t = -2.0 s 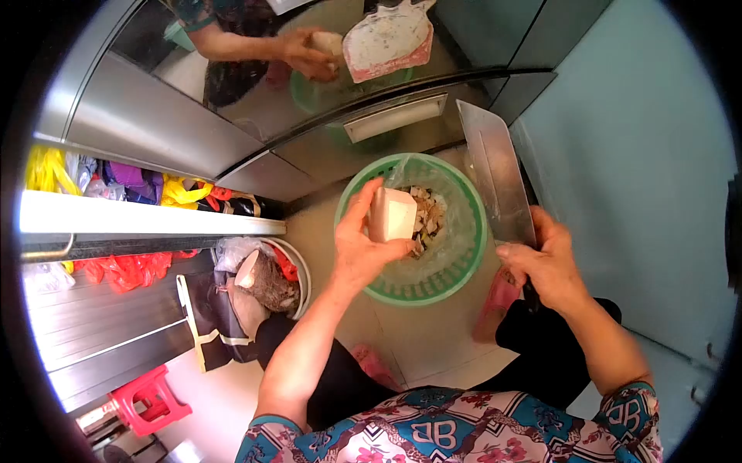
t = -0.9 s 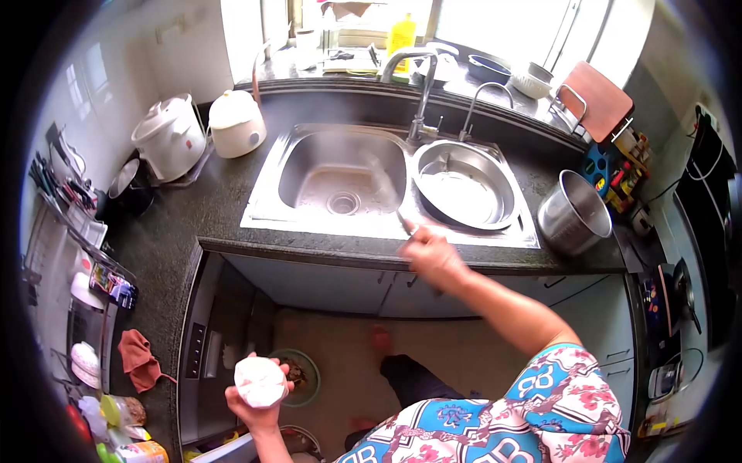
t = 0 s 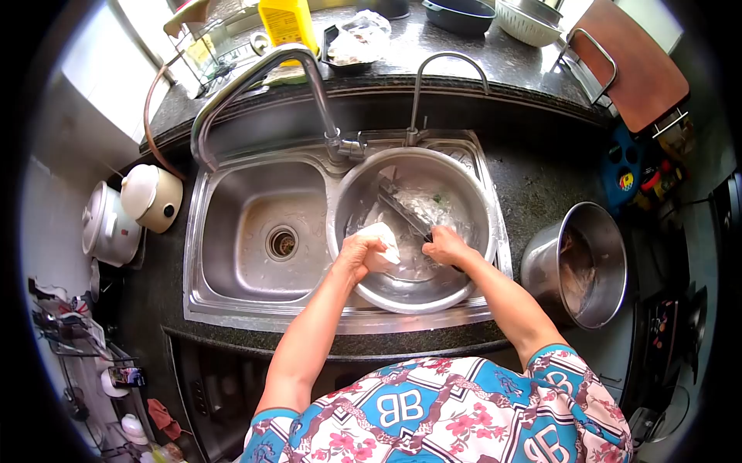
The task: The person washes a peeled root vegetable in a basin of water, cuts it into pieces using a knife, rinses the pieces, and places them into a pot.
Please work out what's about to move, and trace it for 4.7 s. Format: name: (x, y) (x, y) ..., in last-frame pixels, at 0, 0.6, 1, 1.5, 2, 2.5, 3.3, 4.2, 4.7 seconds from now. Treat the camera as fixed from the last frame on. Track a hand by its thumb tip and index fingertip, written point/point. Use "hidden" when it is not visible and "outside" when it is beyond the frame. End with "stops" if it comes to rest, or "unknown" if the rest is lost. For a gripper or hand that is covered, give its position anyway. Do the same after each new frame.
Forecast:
peeled white root vegetable: (380, 244) (410, 250) (410, 250) (410, 250) (410, 250) (410, 250) (410, 250) (410, 250) (392, 231)
cleaver with black handle: (405, 212) (476, 225) (461, 236) (421, 214) (365, 218) (383, 194) (396, 202) (322, 238) (153, 269)
left hand: (382, 248)/(386, 235) (379, 217)/(376, 215) (375, 227)/(378, 224) (411, 238)/(412, 242) (379, 248)/(376, 241) (378, 246)/(382, 235) (364, 259)/(365, 220) (347, 275)/(354, 254) (212, 282)/(207, 272)
right hand: (430, 243)/(436, 240) (439, 258)/(443, 256) (433, 260)/(435, 262) (419, 262)/(428, 243) (452, 228)/(454, 225) (378, 242)/(377, 216) (434, 218)/(426, 212) (433, 232)/(437, 211) (394, 249)/(392, 210)

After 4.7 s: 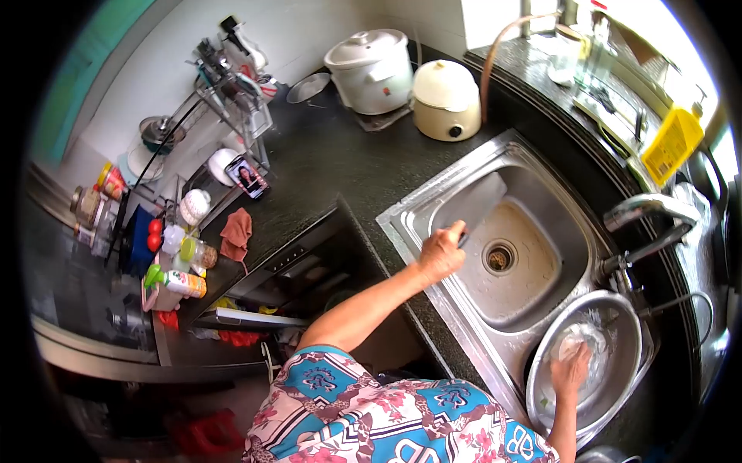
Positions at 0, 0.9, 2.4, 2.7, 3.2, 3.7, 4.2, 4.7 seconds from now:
peeled white root vegetable: (570, 350) hidden (581, 343) (573, 342) (578, 349) (583, 356) (581, 363) (581, 367)
cleaver with black handle: (475, 208) (403, 164) (416, 171) stops
large chrome swivel faucet: (661, 206) (661, 206) (661, 206) (673, 206) (698, 270) (688, 268) stops
left hand: (456, 244)/(462, 231) (402, 189)/(402, 183) (587, 329)/(594, 331) (587, 319)/(588, 326) (590, 324)/(594, 337) (600, 337)/(600, 343) (599, 348)/(598, 348) (601, 354)/(599, 355)
right hand: (559, 362)/(589, 340) (567, 370)/(595, 352) (648, 285)/(645, 261) (657, 241)/(625, 215) (706, 355)/(675, 356) (603, 357)/(601, 349) (606, 363)/(600, 362) (606, 371)/(599, 366)

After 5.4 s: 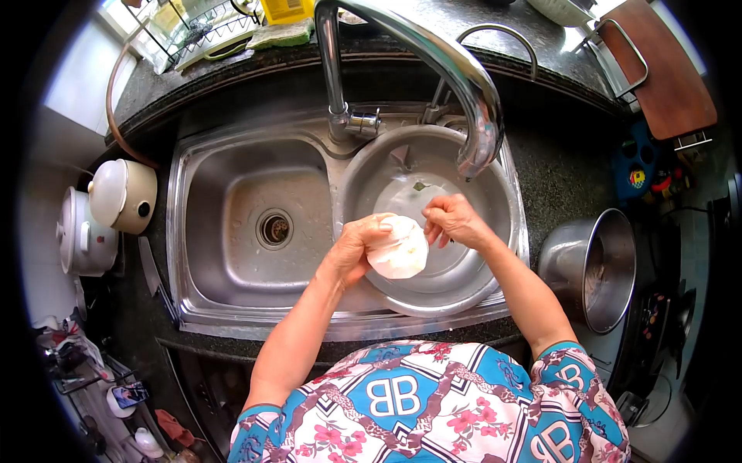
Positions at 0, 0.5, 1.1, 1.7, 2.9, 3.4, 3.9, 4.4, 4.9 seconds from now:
peeled white root vegetable: (397, 247) (398, 232) (402, 232) (401, 232) (399, 218) (401, 218) (403, 221) (401, 229) (395, 236)
left hand: (390, 228)/(401, 219) (389, 213)/(393, 209) (397, 216)/(396, 204) (397, 214)/(396, 205) (398, 212)/(391, 201) (397, 210)/(397, 208) (390, 212)/(404, 212) (393, 232)/(401, 215) (391, 244)/(396, 224)
right hand: (430, 215)/(424, 222) (425, 211)/(422, 211) (419, 232)/(415, 229) (416, 226)/(419, 228) (407, 236)/(412, 209) (407, 249)/(413, 198) (409, 236)/(403, 212) (411, 241)/(404, 218) (403, 253)/(400, 216)

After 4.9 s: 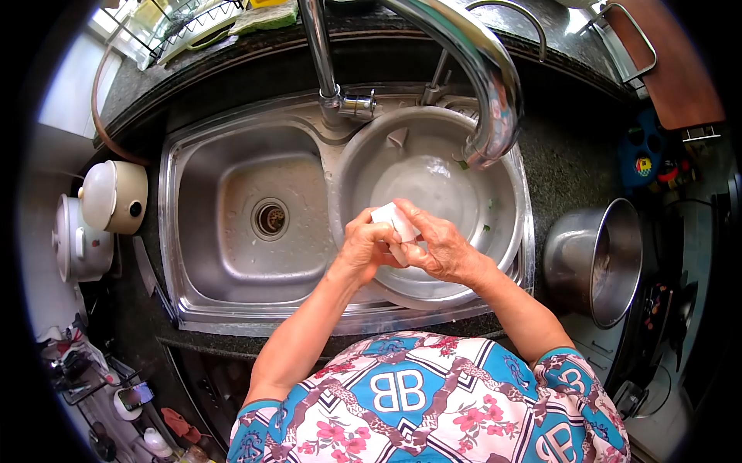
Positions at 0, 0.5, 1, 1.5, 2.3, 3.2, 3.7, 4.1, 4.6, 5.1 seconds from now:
peeled white root vegetable: (394, 227) (396, 228) (380, 235) (248, 260) (152, 352) (215, 292) (231, 285) (237, 291) (237, 288) (243, 286)
cleaver with black handle: (147, 273) (147, 273) (147, 273) (147, 273) (144, 277) (220, 282) (250, 269) (250, 273) (254, 263) (248, 249)
left hand: (390, 236)/(395, 213) (382, 222)/(400, 213) (351, 222)/(378, 212) (224, 261)/(243, 233) (146, 362)/(146, 344) (187, 287)/(206, 266) (206, 277)/(222, 260) (212, 278)/(229, 268) (211, 286)/(228, 262) (250, 309)/(237, 268)
right hand: (403, 246)/(399, 206) (412, 229)/(414, 200) (459, 198)/(437, 171) (338, 185)/(320, 164) (159, 297)/(142, 270) (254, 329)/(250, 317) (278, 306)/(282, 300) (272, 307)/(277, 305) (274, 300)/(281, 301) (282, 284)/(282, 273)

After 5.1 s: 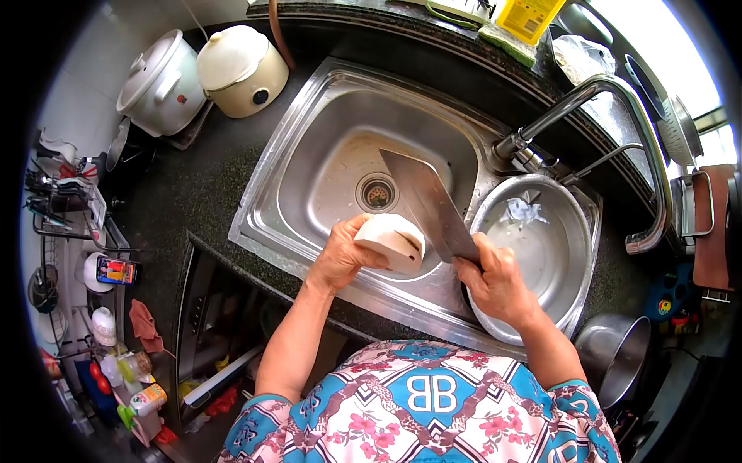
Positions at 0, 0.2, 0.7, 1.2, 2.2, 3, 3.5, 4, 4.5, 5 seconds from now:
peeled white root vegetable: (391, 242) (385, 236) (382, 236) (381, 232) (374, 229) (376, 229) (393, 237) (391, 245) (385, 247) (384, 239)
cleaver with black handle: (432, 214) (421, 239) (403, 239) (406, 226) (402, 239) (408, 215) (445, 159) (418, 175) (419, 161) (404, 156)
left hand: (388, 266)/(391, 223) (385, 261)/(382, 217) (385, 263)/(383, 223) (385, 255)/(380, 217) (373, 250)/(372, 209) (381, 246)/(374, 215) (388, 255)/(392, 217) (390, 259)/(394, 226) (371, 263)/(388, 224) (382, 256)/(391, 220)
right hand: (459, 261)/(466, 252) (458, 278)/(459, 268) (451, 287)/(450, 283) (442, 272)/(442, 267) (453, 279)/(453, 279) (448, 264)/(446, 255) (430, 241)/(438, 209) (423, 246)/(422, 218) (415, 215)/(426, 207) (417, 232)/(413, 209)

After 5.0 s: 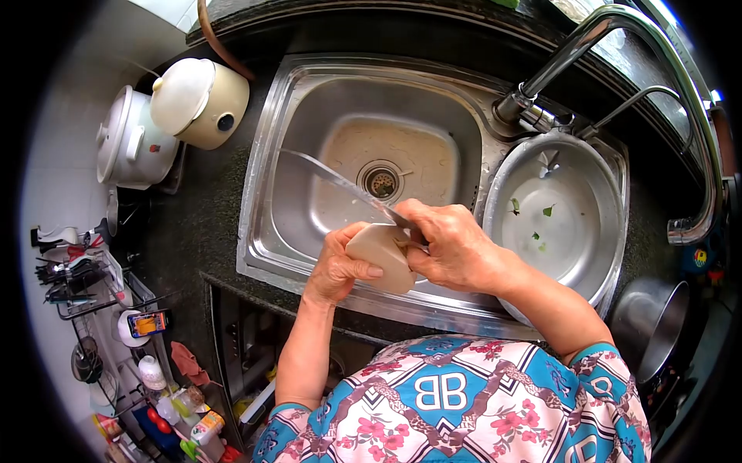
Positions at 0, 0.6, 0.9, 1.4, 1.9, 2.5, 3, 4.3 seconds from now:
peeled white root vegetable: (380, 257) (371, 253) (370, 234) (353, 241) (361, 237) (363, 244) (372, 243) (365, 236)
cleaver with black handle: (354, 192) (373, 210) (357, 266) (430, 143) (417, 181) (398, 198) (413, 194) (395, 188)
left hand: (381, 278)/(386, 231) (361, 250)/(373, 227) (338, 242)/(364, 229) (325, 234)/(357, 219) (341, 241)/(357, 216) (348, 253)/(363, 216) (368, 251)/(378, 212) (380, 260)/(354, 206)
right hand: (415, 247)/(404, 221) (432, 229)/(427, 216) (432, 265)/(419, 248) (438, 199)/(430, 182) (423, 234)/(421, 232) (421, 244)/(417, 238) (427, 235)/(421, 237) (432, 253)/(407, 228)

